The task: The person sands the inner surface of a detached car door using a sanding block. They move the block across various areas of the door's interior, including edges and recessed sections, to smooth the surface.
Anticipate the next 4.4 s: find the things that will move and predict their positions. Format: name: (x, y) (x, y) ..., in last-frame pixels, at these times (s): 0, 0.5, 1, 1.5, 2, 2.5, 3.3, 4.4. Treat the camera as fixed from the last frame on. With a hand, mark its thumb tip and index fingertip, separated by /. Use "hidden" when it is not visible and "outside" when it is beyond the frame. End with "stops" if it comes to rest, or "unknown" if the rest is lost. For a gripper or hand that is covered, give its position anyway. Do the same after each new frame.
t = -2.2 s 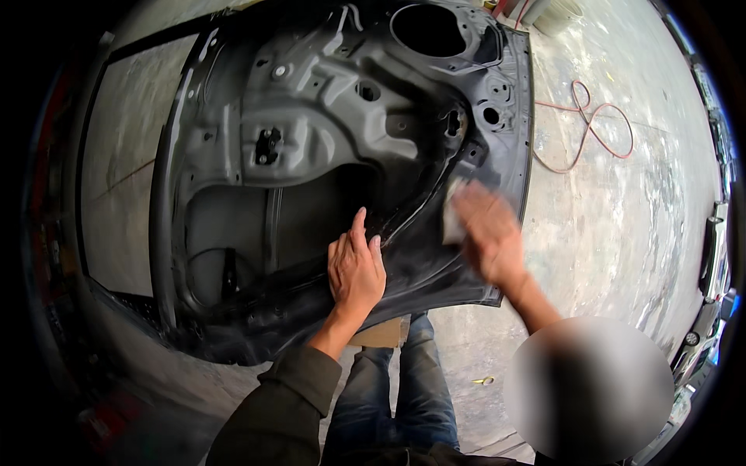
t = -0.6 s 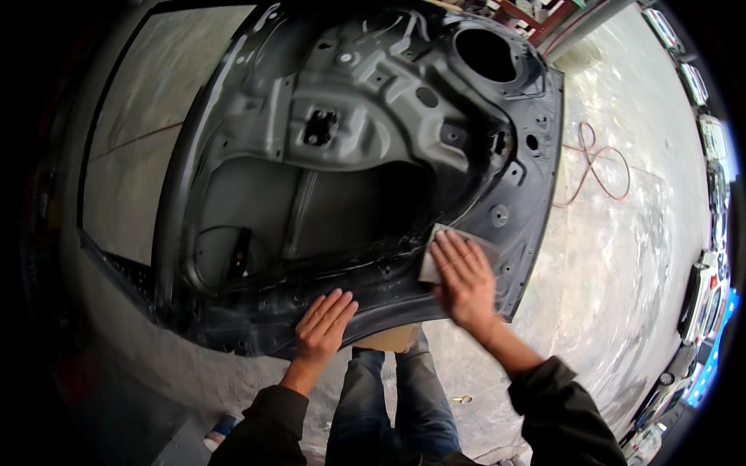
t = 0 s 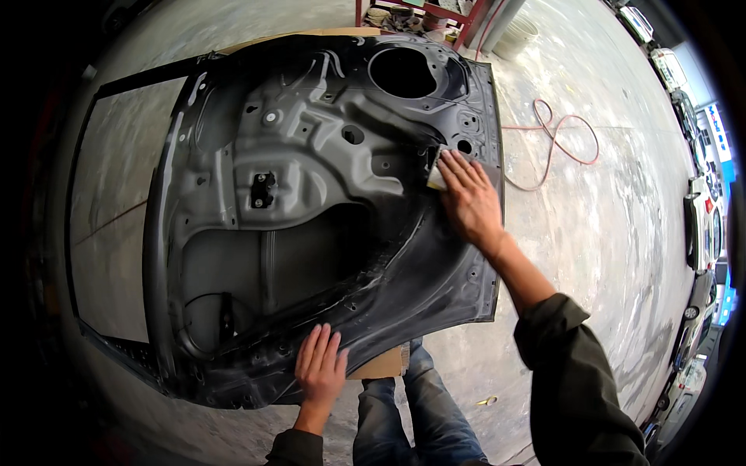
grey and yellow sanding sponge: (451, 172) (463, 145) (457, 176) (450, 212) (466, 207) (419, 284) (412, 254) (452, 213)
left hand: (344, 352)/(335, 335) (411, 309)/(373, 254) (380, 274)/(346, 245) (382, 272)/(349, 244) (382, 271)/(352, 245) (375, 268)/(345, 242) (374, 266)/(345, 242) (380, 263)/(353, 237)
right hand: (444, 194)/(442, 158) (449, 162)/(457, 131) (446, 201)/(448, 163) (450, 238)/(440, 201) (471, 229)/(459, 192) (412, 308)/(398, 272) (416, 270)/(418, 238) (451, 236)/(455, 200)

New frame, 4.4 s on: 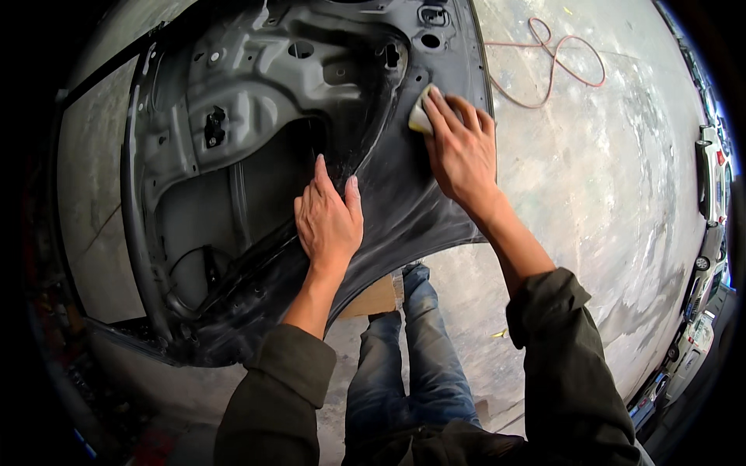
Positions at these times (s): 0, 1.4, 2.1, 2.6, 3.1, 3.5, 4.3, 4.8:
grey and yellow sanding sponge: (429, 113) (434, 262) (472, 221) (441, 136) (428, 39) (450, 132) (423, 34) (447, 98)
left hand: (352, 180)/(318, 155) (334, 192)/(320, 165) (453, 217)/(454, 211) (398, 107)/(372, 70) (392, 120)/(365, 80) (395, 117)/(367, 78) (393, 131)/(361, 91) (401, 130)/(366, 91)
right hand: (432, 139)/(430, 96) (456, 252)/(439, 253) (460, 287)/(462, 231) (447, 152)/(464, 118) (431, 66)/(448, 39) (443, 145)/(465, 116) (423, 58)/(442, 29) (438, 116)/(457, 84)

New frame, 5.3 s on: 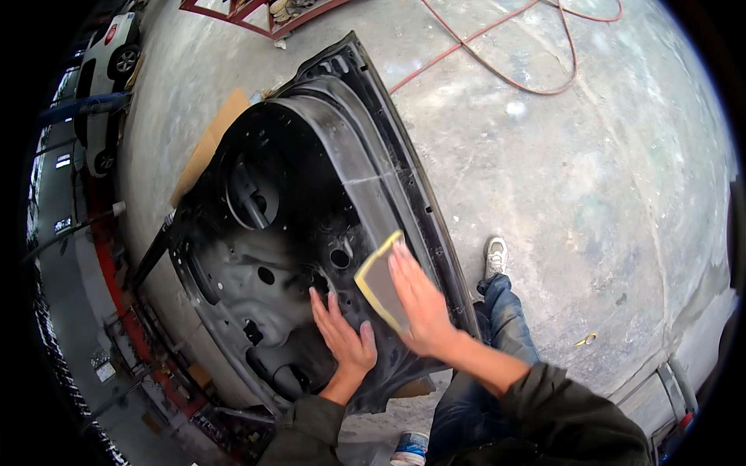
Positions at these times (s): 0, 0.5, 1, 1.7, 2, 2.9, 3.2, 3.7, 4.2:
grey and yellow sanding sponge: (386, 283) (394, 280) (364, 215) (321, 216) (316, 246) (447, 311) (369, 167) (433, 287) (434, 331)
left hand: (364, 321)/(329, 293) (377, 317)/(335, 289) (386, 310)/(341, 284) unknown
right hand: (399, 307)/(393, 257) (413, 294)/(389, 249) (404, 229)/(350, 193) (359, 221)/(305, 194) (347, 262)/(308, 225) (443, 327)/(446, 290) (395, 183)/(372, 142) (443, 307)/(428, 275) (449, 351)/(441, 316)

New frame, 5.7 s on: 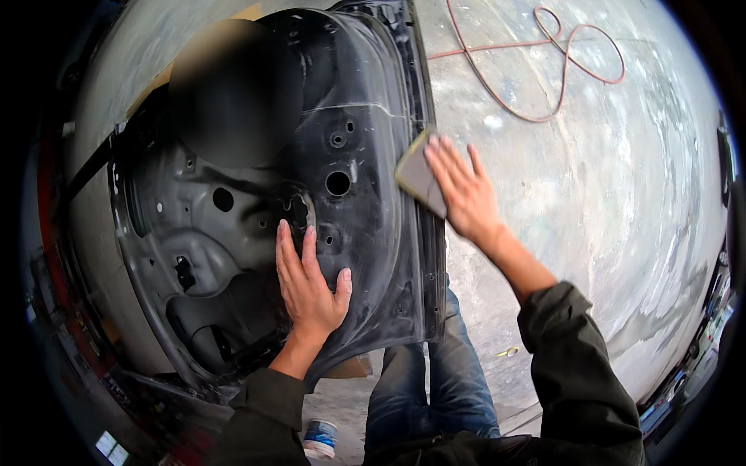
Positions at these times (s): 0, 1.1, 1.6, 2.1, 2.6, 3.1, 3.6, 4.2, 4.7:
grey and yellow sanding sponge: (425, 175) (424, 262) (421, 205) (462, 350) (452, 323) (448, 316) (452, 297) (452, 303) (454, 296)
left hand: (346, 267)/(308, 227) (341, 259)/(307, 220) (342, 253)/(309, 216) (338, 253)/(302, 217) (344, 256)/(308, 218) stops
right hand: (443, 187)/(429, 146) (429, 281)/(434, 240) (431, 242)/(434, 190) (457, 357)/(472, 334) (447, 314)/(460, 315) (444, 307)/(455, 310) (447, 290)/(458, 296) (445, 294)/(457, 299) (446, 289)/(456, 290)

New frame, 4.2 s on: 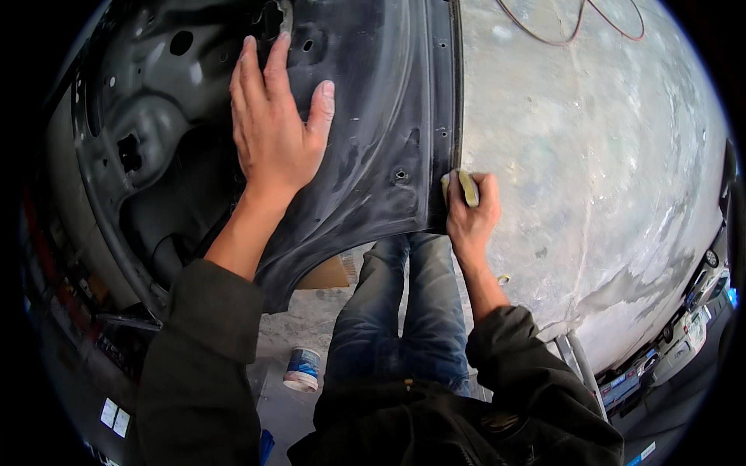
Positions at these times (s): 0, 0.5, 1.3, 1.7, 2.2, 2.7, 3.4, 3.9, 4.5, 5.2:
grey and yellow sanding sponge: (460, 188) (463, 179) (468, 186) (486, 215) (468, 253) (445, 233) (436, 227) (445, 116) (467, 121) (461, 31)
right hand: (452, 174)/(467, 182) (453, 168)/(465, 171) (456, 178)/(466, 182) (468, 202)/(478, 202) (449, 239)/(466, 237) (430, 227)/(453, 228) (425, 214)/(446, 222) (430, 109)/(455, 113) (455, 104)/(475, 105) (449, 16)/(466, 21)

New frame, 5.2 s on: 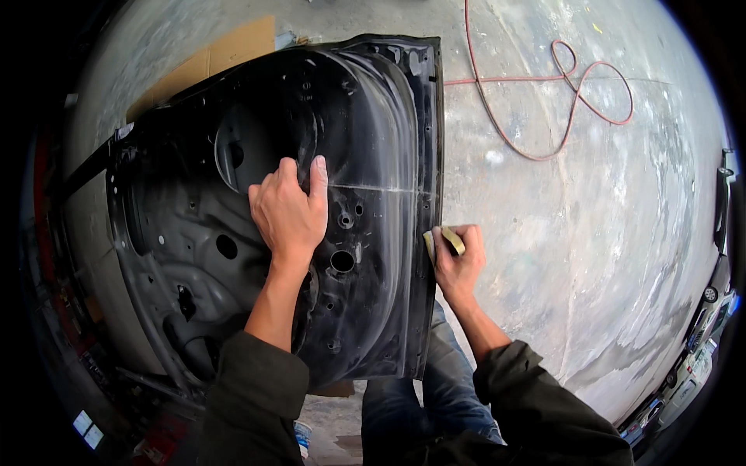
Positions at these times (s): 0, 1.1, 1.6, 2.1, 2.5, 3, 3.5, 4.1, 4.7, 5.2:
grey and yellow sanding sponge: (444, 242) (445, 84) (455, 86) (459, 68) (456, 54) (454, 56) (453, 91) (451, 201) (463, 154) (458, 123)
left hand: (319, 162)/(298, 183) (324, 169)/(305, 190) (326, 168)/(307, 189) (331, 167)/(312, 186) (328, 167)/(311, 185) (329, 173)/(311, 192) stops
right hand: (437, 226)/(450, 232) (436, 78)/(450, 84) (441, 84)/(454, 94) (445, 61)/(461, 70) (443, 51)/(460, 62) (442, 54)/(457, 62) (442, 83)/(456, 93) (438, 184)/(452, 190) (446, 143)/(460, 141) (442, 110)/(454, 115)

